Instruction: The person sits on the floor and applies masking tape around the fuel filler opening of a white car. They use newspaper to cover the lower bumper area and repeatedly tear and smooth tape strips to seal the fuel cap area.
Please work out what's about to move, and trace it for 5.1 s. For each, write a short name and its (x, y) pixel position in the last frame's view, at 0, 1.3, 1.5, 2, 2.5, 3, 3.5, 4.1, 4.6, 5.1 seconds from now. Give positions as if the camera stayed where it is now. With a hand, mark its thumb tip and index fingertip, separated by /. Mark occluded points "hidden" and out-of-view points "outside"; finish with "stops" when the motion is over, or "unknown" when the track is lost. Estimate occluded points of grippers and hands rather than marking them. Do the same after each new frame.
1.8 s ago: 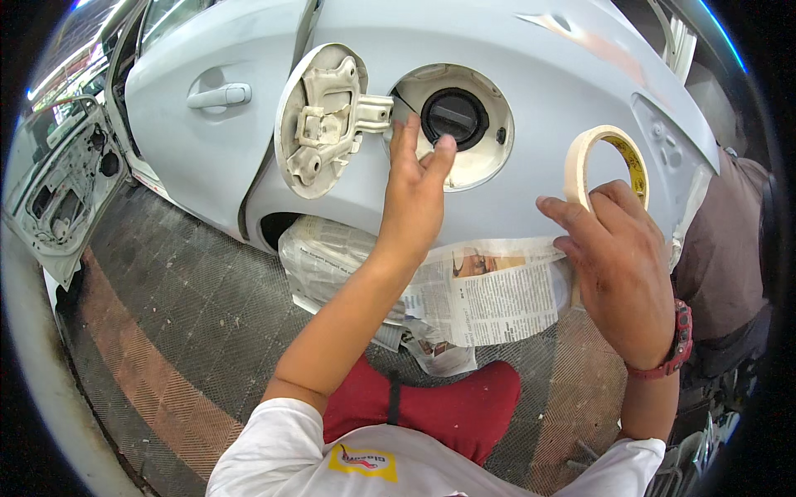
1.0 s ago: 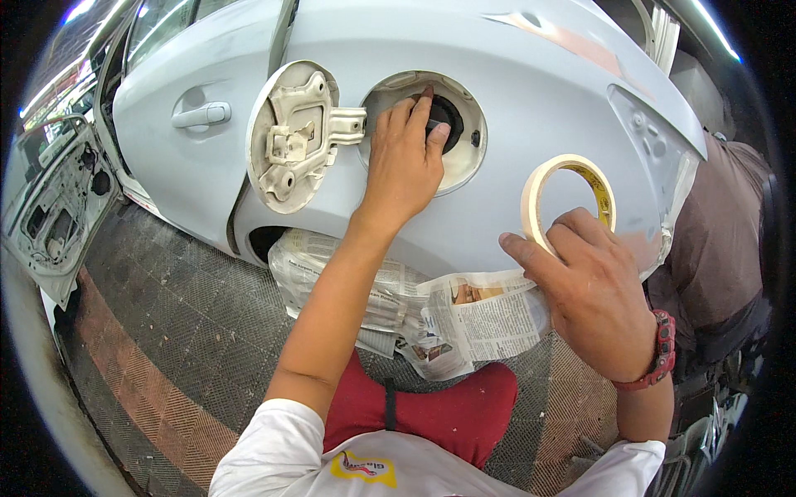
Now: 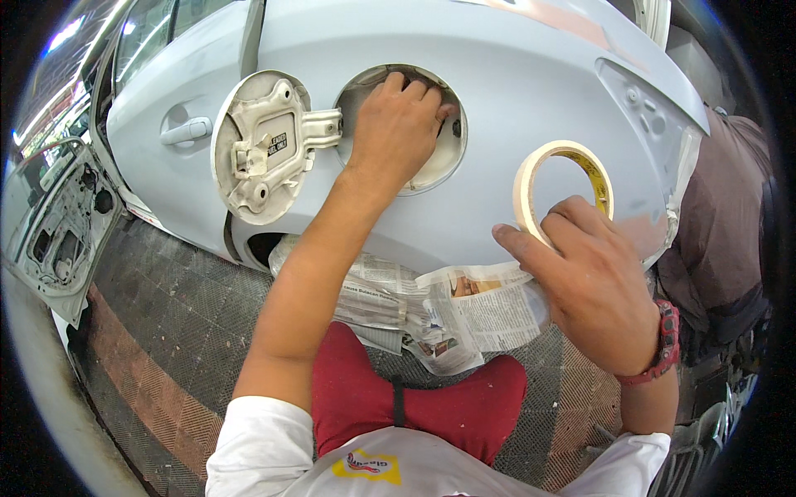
roll of masking tape: (563, 190) (499, 66) (451, 73) (433, 47) (419, 50) (411, 53) (366, 56) (373, 55) (367, 52) (367, 48)
small torn piece of newspaper: (485, 307) (452, 217) (438, 211) (450, 200) (441, 194) (438, 193) (431, 180) (445, 168) (436, 175) (437, 158)
left hand: (447, 107)/(426, 106) (413, 210)/(414, 194) (410, 202)/(407, 179) (423, 185)/(401, 153) (406, 183)/(399, 150) (396, 165)/(397, 142) (417, 200)/(410, 168) (458, 203)/(426, 164) (422, 187)/(409, 175) (433, 168)/(410, 161)
right hand: (542, 272)/(512, 235) (476, 155)/(447, 119) (447, 161)/(436, 145) (446, 124)/(436, 114) (439, 131)/(419, 119) (431, 135)/(410, 124) (390, 127)/(380, 120) (403, 130)/(376, 128) (389, 120)/(366, 112) (393, 115)/(368, 109)

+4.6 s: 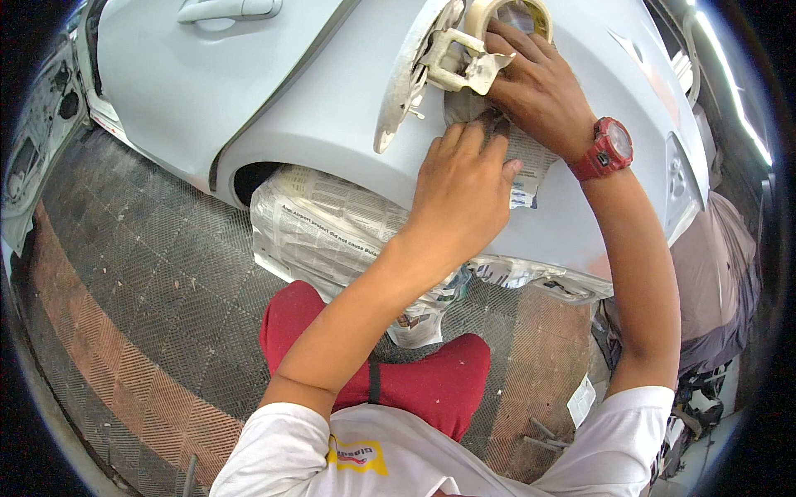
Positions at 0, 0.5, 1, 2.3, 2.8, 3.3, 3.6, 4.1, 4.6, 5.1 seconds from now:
roll of masking tape: (507, 19) (505, 15) hidden hidden (592, 42) (604, 69) (600, 68) (584, 72) (559, 51) (579, 74)
small torn piece of newspaper: (527, 162) (527, 146) (519, 93) (531, 111) (532, 113) (538, 109) (536, 107) (528, 100) (506, 156) (499, 155)
left hand: (512, 168)/(496, 151) (519, 152)/(494, 136) (521, 142)/(491, 99) (499, 129)/(491, 83) (513, 116)/(498, 74) (530, 104)/(500, 72) (506, 109)/(501, 73) (496, 108)/(494, 69) (507, 103)/(495, 66) (499, 97)/(495, 64)
right hand: (495, 90)/(475, 72) (496, 87)/(474, 69) (513, 5)/outside (566, 20)/(559, 4) (568, 24)/(556, 0) (589, 55)/(580, 28) (590, 64)/(585, 36) (579, 95)/(565, 72) (568, 70)/(572, 70) (571, 102)/(570, 92)

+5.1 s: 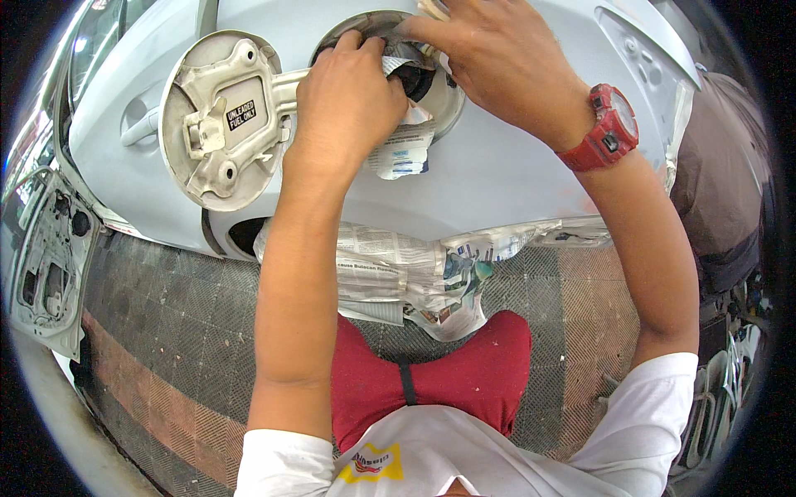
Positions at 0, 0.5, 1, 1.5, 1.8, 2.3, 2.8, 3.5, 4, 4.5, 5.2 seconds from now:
roll of masking tape: (433, 9) (395, 6) (412, 16) (461, 16) (463, 22) (502, 295) (508, 342) stops
small torn piece of newspaper: (405, 137) (416, 141) (419, 135) (417, 136) (416, 137) (414, 132) (396, 128) (375, 85) (384, 132) (371, 132) (379, 139)
left hand: (386, 78)/(371, 48) (414, 80)/(386, 58) (407, 67)/(383, 54) (401, 63)/(385, 54) (398, 68)/(391, 53) (414, 88)/(402, 51) (405, 72)/(404, 56) (380, 66)/(404, 49) (420, 83)/(407, 62) (383, 88)/(418, 66) (408, 94)/(414, 73)
right hand: (442, 42)/(436, 33) (405, 30)/(398, 9) (424, 46)/(414, 21) (440, 74)/(427, 43) (441, 84)/(424, 53) (443, 318)/(450, 294) (473, 357)/(479, 346) (478, 353)/(482, 343) stops

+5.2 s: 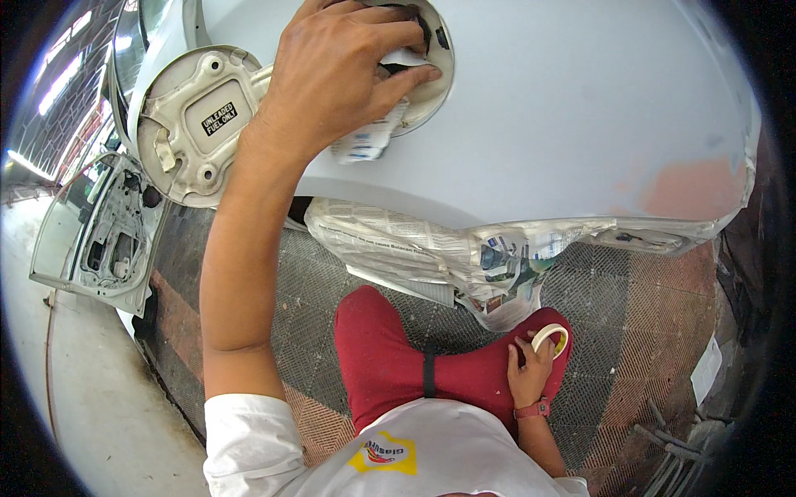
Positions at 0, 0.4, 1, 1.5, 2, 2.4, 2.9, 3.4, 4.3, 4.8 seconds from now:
roll of masking tape: (550, 340) (550, 341) (555, 315) (447, 121) (501, 18) outside (547, 91) hidden hidden hidden
small torn piece of newspaper: (379, 118) (385, 111) (376, 124) (361, 91) (382, 63) (374, 58) (400, 73) hidden hidden hidden
left hand: (408, 64)/(411, 40) (412, 50)/(409, 20) (411, 53)/(390, 20) outside/(400, 5) (259, 89)/(326, 55) (291, 71)/(358, 53) (374, 88)/(353, 54) (368, 65)/outside (367, 67)/(346, 2) (357, 79)/(376, 6)
right hand: (512, 349)/(519, 340) (514, 349)/(520, 341) (512, 329)/(521, 313) (354, 217)/(351, 143) (431, 83)/(422, 68) (432, 53)/(419, 38) (421, 112)/(454, 82) (443, 43)/outside (430, 30)/outside (412, 14)/outside

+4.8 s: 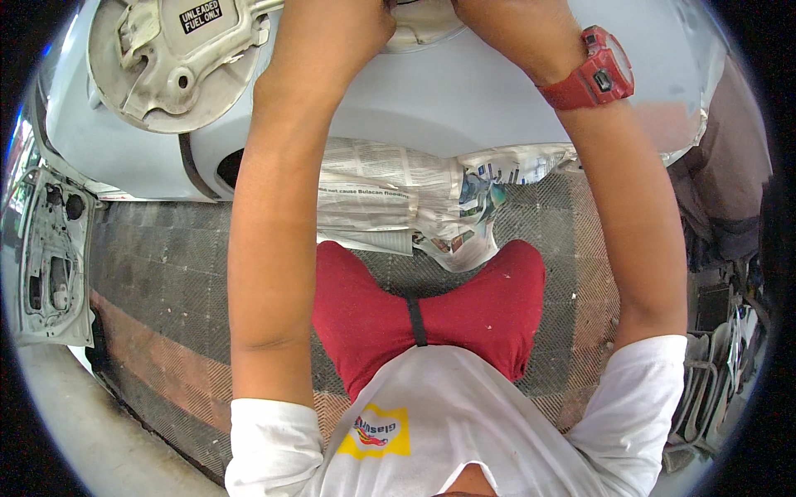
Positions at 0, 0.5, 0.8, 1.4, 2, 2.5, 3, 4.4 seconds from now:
roll of masking tape: hidden (666, 91) (533, 257) (534, 281) stops
left hand: outside outside outside outside outside outside (400, 13)/outside outside
right hand: outside (539, 58)/(549, 34) (479, 254)/(486, 249) (494, 279)/(500, 274) stops

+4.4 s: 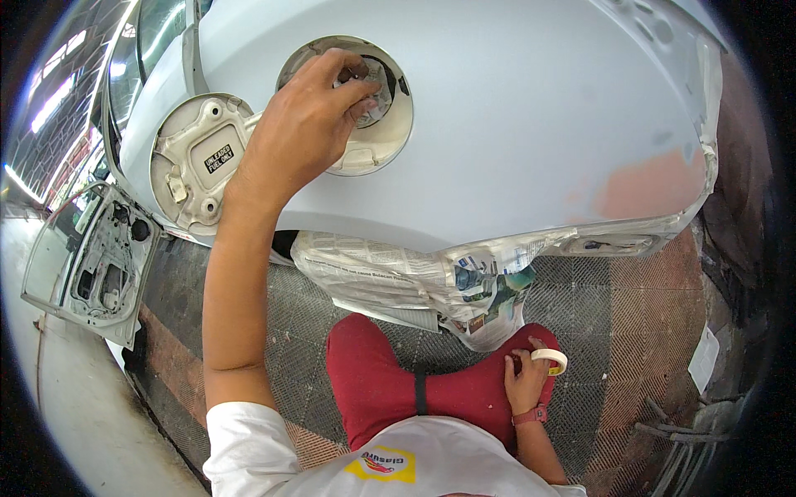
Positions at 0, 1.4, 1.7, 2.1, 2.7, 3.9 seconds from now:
roll of masking tape: (549, 362) (548, 359) (550, 345) (519, 290) (400, 169) (401, 156)
small torn piece of newspaper: (367, 94) (360, 86) (356, 84) stops
left hand: (361, 103)/(375, 85) (357, 112)/(375, 77) (355, 120)/(382, 98) (358, 125)/(376, 95) (367, 131)/(372, 99) (378, 182)/(380, 112)
right hand: (508, 360)/(517, 355) (507, 359)/(515, 352) (508, 345)/(516, 337) (512, 312)/(509, 292) (381, 195)/(417, 122) (369, 186)/(424, 101)

